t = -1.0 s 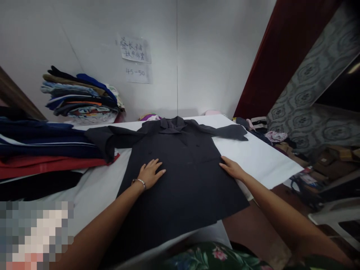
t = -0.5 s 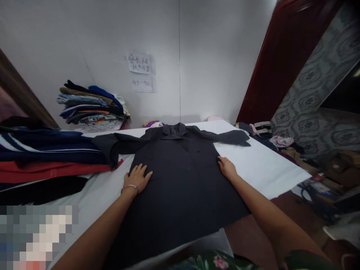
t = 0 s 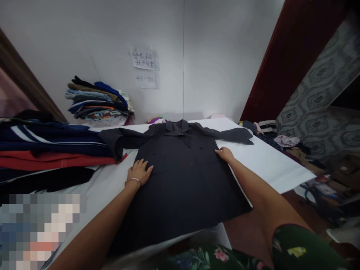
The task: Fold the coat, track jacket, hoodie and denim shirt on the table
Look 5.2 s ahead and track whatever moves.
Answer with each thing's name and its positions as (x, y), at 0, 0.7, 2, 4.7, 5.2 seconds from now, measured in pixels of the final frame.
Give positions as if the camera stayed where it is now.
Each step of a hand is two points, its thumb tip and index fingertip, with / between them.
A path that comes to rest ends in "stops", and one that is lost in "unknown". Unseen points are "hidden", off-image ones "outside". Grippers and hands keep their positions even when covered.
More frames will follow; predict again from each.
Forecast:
left hand: (152, 166)/(147, 162) (150, 167)/(147, 162) (151, 167)/(147, 162) (181, 201)/(186, 207) (196, 229)/(198, 208)
right hand: (216, 150)/(219, 151) (211, 143)/(217, 147) (203, 158)/(203, 152) (210, 209)/(204, 206) (211, 214)/(208, 216)

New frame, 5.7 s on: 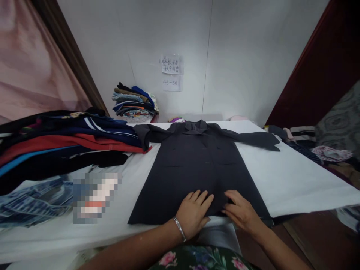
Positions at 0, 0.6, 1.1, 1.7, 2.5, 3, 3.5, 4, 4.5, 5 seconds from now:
left hand: (211, 221)/(214, 197) (206, 210)/(214, 197) (208, 216)/(212, 210) (206, 213)/(206, 214) unknown

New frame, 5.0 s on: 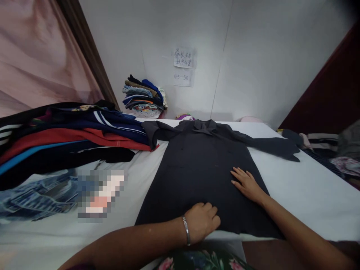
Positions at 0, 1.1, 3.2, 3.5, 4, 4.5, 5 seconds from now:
left hand: (214, 225)/(213, 223) (165, 174)/(162, 174) (181, 163)/(179, 155) (181, 163)/(179, 155) (183, 163)/(180, 155) (185, 162)/(181, 155) (197, 158)/(195, 156)
right hand: (232, 181)/(229, 173) (265, 202)/(266, 187) (276, 142)/(274, 148) (265, 141)/(265, 145) (264, 147)/(259, 143) (253, 129)/(252, 126) (230, 163)/(227, 159)

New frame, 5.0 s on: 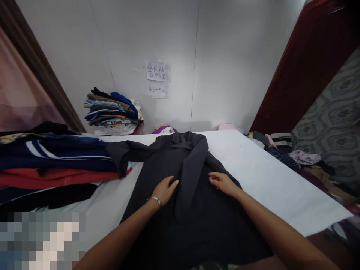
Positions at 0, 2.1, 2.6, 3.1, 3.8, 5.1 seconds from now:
dark gray coat: (186, 187) (180, 191) (181, 191) (177, 188) (176, 184) (178, 187)
left hand: (177, 181)/(175, 178) (178, 181)/(186, 193) unknown

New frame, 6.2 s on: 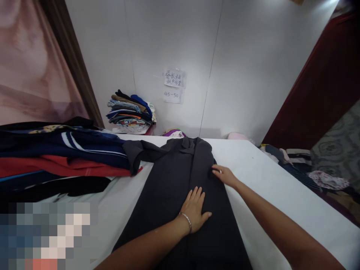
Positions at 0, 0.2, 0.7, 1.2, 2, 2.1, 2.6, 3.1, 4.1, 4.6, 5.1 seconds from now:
dark gray coat: (186, 197) (185, 194) (186, 194) (186, 194) (186, 194) (186, 194) (186, 194) (186, 194) (181, 199) (176, 203) (180, 202)
left hand: (212, 214)/(205, 193) (211, 214)/(205, 193) (210, 217)/(205, 194) (213, 215)/(206, 193) (207, 223)/(202, 199) (204, 223)/(200, 199) (176, 187)/(175, 181) (165, 162)/(164, 161) (135, 163)/(129, 154) (136, 157)/(140, 145) (168, 217)/(177, 206)
right hand: (212, 171)/(209, 168) (210, 152)/(212, 148) (194, 151)/(199, 147) (197, 169)/(199, 163) (213, 242)/(206, 221) (214, 246)/(207, 224) (213, 254)/(205, 232) (214, 256)/(206, 233) (213, 253)/(205, 232) (212, 247)/(206, 229) (180, 197)/(174, 200)

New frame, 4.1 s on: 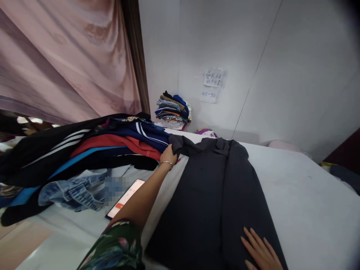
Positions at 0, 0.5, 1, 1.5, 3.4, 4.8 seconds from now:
dark gray coat: (215, 195) (215, 197) (215, 198) (211, 198) (238, 208) (229, 196)
left hand: (177, 152)/(173, 144) (182, 147)/(186, 137) (206, 207)/(215, 200) (162, 182)/(168, 179) (215, 168)/(220, 175) (227, 145)/(225, 148)
right hand: (246, 261)/(240, 237) (249, 255)/(241, 234) (218, 192)/(212, 193) (193, 188)/(192, 185) unknown

